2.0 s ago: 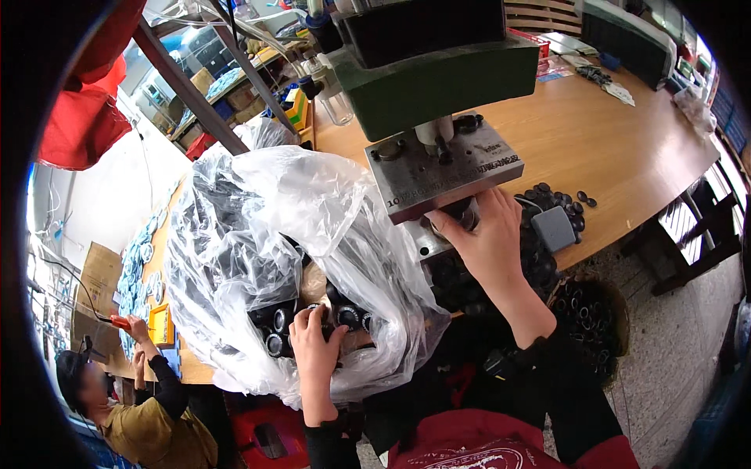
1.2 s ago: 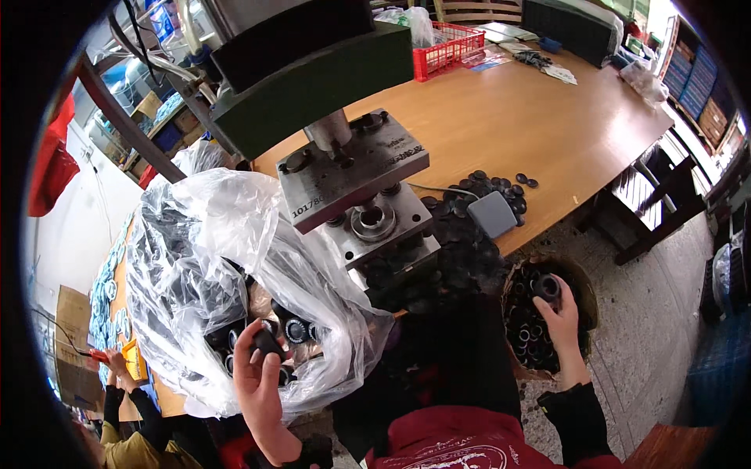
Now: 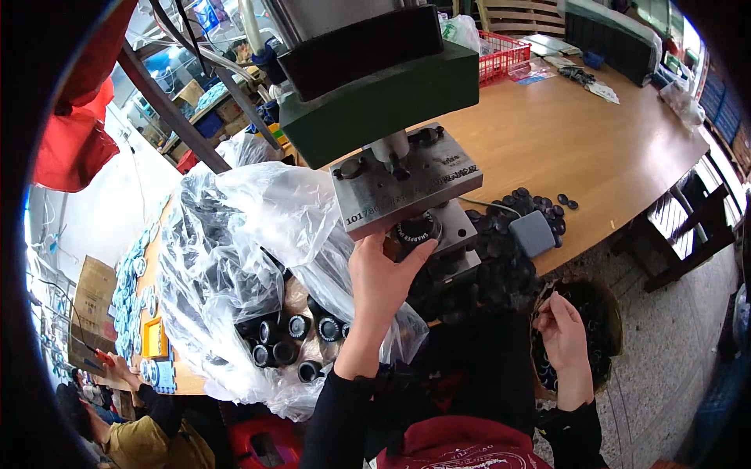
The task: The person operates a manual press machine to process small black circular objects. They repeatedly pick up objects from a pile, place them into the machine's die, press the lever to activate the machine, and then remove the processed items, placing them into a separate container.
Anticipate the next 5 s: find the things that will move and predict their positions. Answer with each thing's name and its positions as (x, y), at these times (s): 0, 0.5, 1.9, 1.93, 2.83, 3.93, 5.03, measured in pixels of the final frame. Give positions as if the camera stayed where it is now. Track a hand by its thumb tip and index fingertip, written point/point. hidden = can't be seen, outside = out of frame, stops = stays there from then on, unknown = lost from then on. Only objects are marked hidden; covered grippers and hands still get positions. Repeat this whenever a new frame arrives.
black round rubber cap: (414, 231) (404, 252) (421, 232) (421, 232) (427, 229) hidden hidden
black round rubber cap: (298, 327) (298, 327) (298, 327) (298, 327) (379, 310) (413, 234) (440, 229)
left hand: (428, 250)/(400, 228) (430, 267)/(392, 229) (384, 318)/(369, 301) (364, 315)/(353, 302) (387, 337)/(366, 284) (429, 293)/(401, 267) (350, 344)/(342, 292)
right hand: (559, 292)/(547, 306) (553, 296)/(542, 305) (523, 243)/(531, 222) (523, 243)/(531, 222) (416, 234)/(440, 195) (521, 235)/(530, 219) (414, 242)/(441, 206)

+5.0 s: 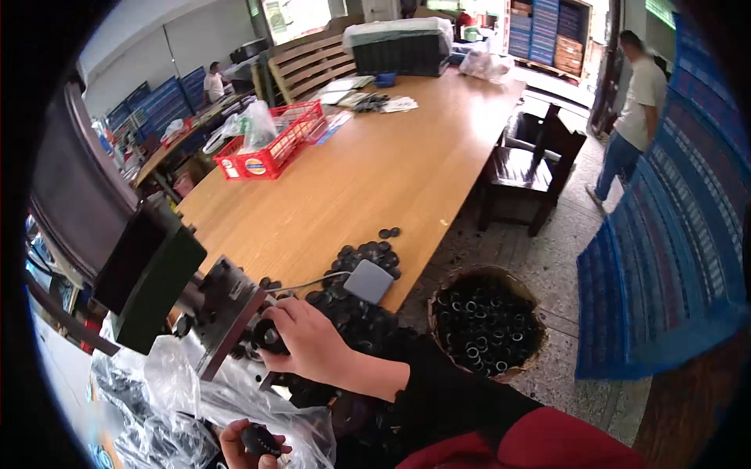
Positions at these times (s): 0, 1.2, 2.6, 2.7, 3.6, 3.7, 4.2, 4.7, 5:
black round rubber cap: (271, 337) (425, 309) hidden hidden hidden hidden hidden hidden hidden
black round rubber cap: (261, 442) (268, 338) (262, 338) (266, 330) (467, 316) hidden hidden hidden hidden
black round rubber cap: hidden hidden hidden (243, 437) (262, 353) (262, 351) (260, 341) stops
left hand: (267, 454)/(237, 418) (286, 337)/(258, 326) (256, 434)/(231, 424) (258, 434)/(234, 425) (289, 360)/(254, 347) (281, 352)/(249, 342) (278, 350)/(243, 343) (460, 395)/(448, 381) (456, 396)/(447, 390)
right hand: (266, 352)/(268, 313) (419, 308)/(417, 292) (256, 347)/(258, 319) (256, 344)/(260, 322) (459, 319)/(461, 295) (449, 318)/(450, 296) (378, 294)/(372, 283) (356, 280)/(357, 265) (346, 293)/(344, 277)

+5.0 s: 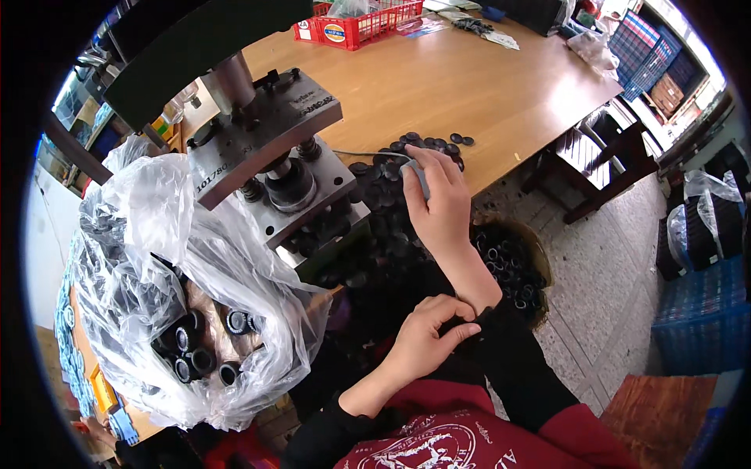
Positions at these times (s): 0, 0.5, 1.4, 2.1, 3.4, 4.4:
black round rubber cap: (287, 184) (287, 184) (287, 184) (287, 184) (287, 184) (315, 191)
black round rubber cap: hidden hidden hidden hidden (200, 327) (306, 300)
left hand: (475, 330)/(468, 319) (476, 327)/(471, 318) (477, 323)/(479, 316) (203, 327)/(194, 316) (200, 342)/(177, 328) (296, 340)/(262, 284)
right hand: (408, 169)/(414, 150) (398, 205)/(390, 188) (441, 185)/(439, 168) (492, 199)/(489, 191) (421, 187)/(426, 163) (309, 208)/(325, 166)

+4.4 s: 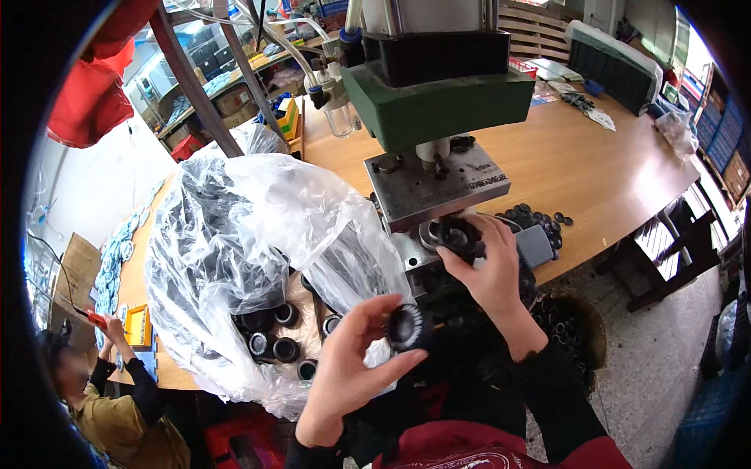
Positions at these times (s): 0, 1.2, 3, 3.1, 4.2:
black round rubber cap: (458, 238) (600, 319) hidden hidden hidden
black round rubber cap: (406, 326) (388, 258) (463, 228) (463, 228) (559, 300)
black round rubber cap: (285, 349) hidden hidden hidden (430, 240)
left hand: (418, 355)/(399, 302) (426, 274)/(411, 238) (317, 334)/(308, 314) (305, 346)/(301, 322) (447, 254)/(421, 225)
right hand: (446, 250)/(469, 219) (588, 326)/(613, 310) (528, 246)/(533, 227) (533, 247)/(537, 227) (550, 302)/(568, 285)

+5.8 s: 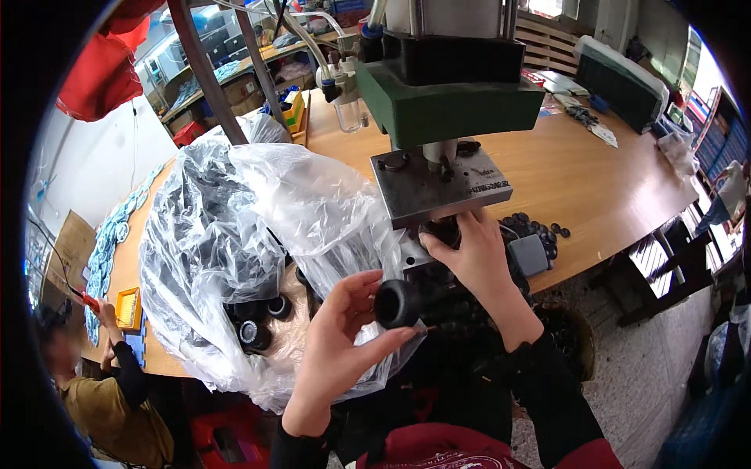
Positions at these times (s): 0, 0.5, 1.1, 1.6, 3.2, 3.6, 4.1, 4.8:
black round rubber cap: (444, 231) (560, 338) hidden hidden hidden hidden hidden hidden
black round rubber cap: (397, 304) (432, 237) (433, 238) (433, 238) hidden hidden hidden hidden
black round rubber cap: (253, 335) (253, 335) (253, 335) (260, 331) (424, 243) (424, 243) (439, 230) (563, 345)
black round rubber cap: hidden hidden hidden hidden (248, 342) (271, 312) (393, 308) (432, 239)
left hand: (408, 332)/(380, 276) (444, 253)/(424, 221) (403, 289)/(384, 273) (262, 342)/(248, 315) (401, 305)/(383, 284) (280, 323)/(258, 299) (410, 334)/(384, 284) (440, 252)/(423, 220)
right hand: (427, 238)/(447, 205) (554, 340)/(575, 322) (519, 261)/(529, 243) (492, 275)/(504, 244) (518, 258)/(525, 245) (506, 274)/(513, 246) (427, 239)/(450, 209) (556, 345)/(569, 332)

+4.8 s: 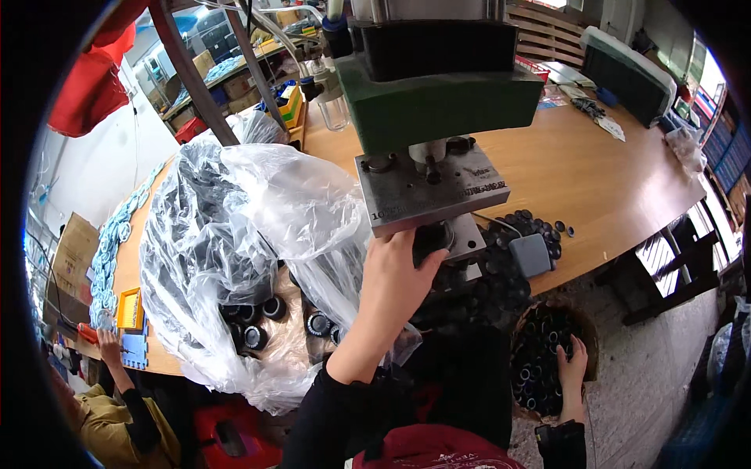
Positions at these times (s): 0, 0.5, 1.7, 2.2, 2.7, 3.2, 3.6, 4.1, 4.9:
black round rubber cap: (429, 240) (439, 229) (469, 212) (454, 220) (472, 274) (569, 348) hidden hidden hidden
black round rubber cap: (273, 307) (273, 307) (273, 307) (282, 307) (408, 296) (413, 245) (421, 231) (438, 232) (438, 224)
black round rubber cap: (318, 324) (318, 324) (318, 324) (318, 324) (318, 324) (318, 324) (318, 324) (320, 322) (306, 346)
left hand: (437, 256)/(419, 222) (448, 246)/(425, 212) (276, 328)/(262, 311) (292, 319)/(269, 299) (409, 324)/(397, 271) (434, 264)/(409, 226) (442, 244)/(421, 213) (326, 328)/(312, 310) (318, 378)/(293, 325)
right hand: (559, 347)/(573, 334) (529, 260)/(535, 242) (545, 271)/(551, 258) (430, 237)/(457, 208) (457, 283)/(487, 257) (565, 348)/(581, 334) (550, 300)/(560, 285) (536, 254)/(536, 241) (422, 234)/(452, 205)

